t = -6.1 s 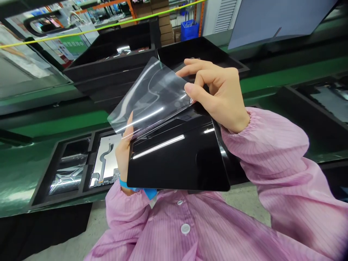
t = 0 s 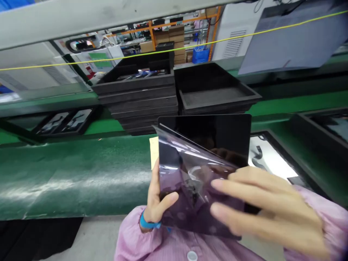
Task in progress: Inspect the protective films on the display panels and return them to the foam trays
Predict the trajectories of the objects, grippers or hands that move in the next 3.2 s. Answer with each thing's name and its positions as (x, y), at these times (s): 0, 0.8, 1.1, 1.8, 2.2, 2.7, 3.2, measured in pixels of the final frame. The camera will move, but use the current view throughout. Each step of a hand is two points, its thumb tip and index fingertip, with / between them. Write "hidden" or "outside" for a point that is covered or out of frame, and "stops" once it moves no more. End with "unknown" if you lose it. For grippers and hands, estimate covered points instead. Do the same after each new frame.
display panel with protective film: (202, 174) (195, 183) (210, 169) (232, 160) (233, 161) (217, 157) (213, 171)
left hand: (174, 189)/(153, 157) (165, 182)/(153, 156) unknown
right hand: (236, 210)/(218, 209) (236, 238)/(222, 223) (225, 142)/(236, 152) (250, 122)/(254, 135) (254, 126)/(259, 138) (238, 129)/(238, 131) (232, 144)/(234, 140)

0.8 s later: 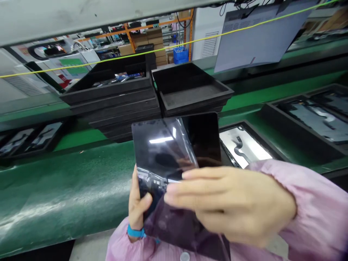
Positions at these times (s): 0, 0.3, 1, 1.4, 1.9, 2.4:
display panel with protective film: (178, 181) (183, 162) (207, 146) (211, 148) (200, 150) (200, 165)
right hand: (211, 226)/(202, 215) (195, 138)/(207, 146) (216, 117)/(222, 127) (222, 119)/(227, 130) (215, 123)/(216, 125) (215, 138)/(217, 133)

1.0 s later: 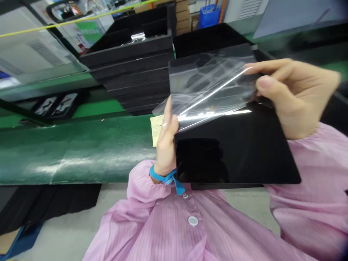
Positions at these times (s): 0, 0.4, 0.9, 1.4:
display panel with protective film: (228, 123) (231, 126) (216, 130) (213, 146)
left hand: (175, 118)/(176, 95) (182, 116)/(182, 96) (189, 121)/(182, 106) (205, 148)/(191, 134)
right hand: (255, 80)/(259, 96) (260, 88)/(264, 101) (243, 100)/(243, 104) (235, 121)/(238, 117)

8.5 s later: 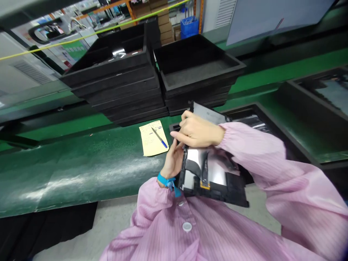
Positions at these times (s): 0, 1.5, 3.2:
display panel with protective film: (213, 159) (201, 151) hidden
display panel with protective film: (256, 127) (253, 120) (191, 154)
left hand: (178, 137)/(186, 138) (225, 158)/(215, 136) (159, 152)/(148, 132)
right hand: (171, 133)/(191, 140) (225, 86)/(229, 94) (226, 189)/(198, 186)

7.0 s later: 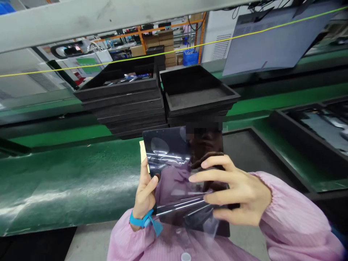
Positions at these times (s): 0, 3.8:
black foam tray: (234, 159) (191, 176)
display panel with protective film: (186, 178) (221, 168)
left hand: (155, 172)/(146, 158) (121, 197)/(115, 179)
right hand: (219, 209)/(210, 204) (239, 157)/(241, 149)

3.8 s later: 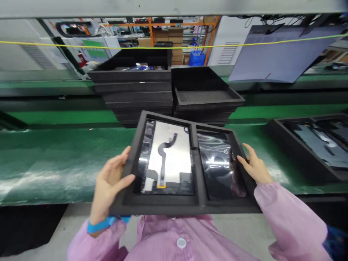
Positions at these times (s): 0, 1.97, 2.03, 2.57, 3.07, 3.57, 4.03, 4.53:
black foam tray: (195, 165) (85, 159) stops
black foam tray: (318, 145) (328, 151) (322, 151) (312, 157) (242, 165) (234, 171) stops
display panel with protective film: (166, 158) hidden hidden hidden (62, 159) stops
display panel with protective film: (219, 164) (111, 152) stops
display panel with protective film: (321, 144) (308, 153) (306, 152) (285, 158) (200, 157) (196, 161) (197, 157) (191, 173)
display panel with protective film: (341, 130) outside outside (342, 153) (260, 165) (254, 162) stops
left hand: (132, 175)/(125, 159) (239, 143)/(238, 140) (246, 140)/(244, 136) (248, 129)/(244, 127) (180, 134)/(179, 126) (186, 172)/(189, 165) (183, 170)/(189, 168) (178, 180)/(174, 165)
right hand: (236, 155)/(239, 149) (340, 175)/(335, 177) (336, 177)/(330, 179) (300, 187)/(305, 188) (212, 220)/(210, 198) (185, 133)/(187, 129) (186, 125)/(192, 126) (206, 165)/(214, 167)

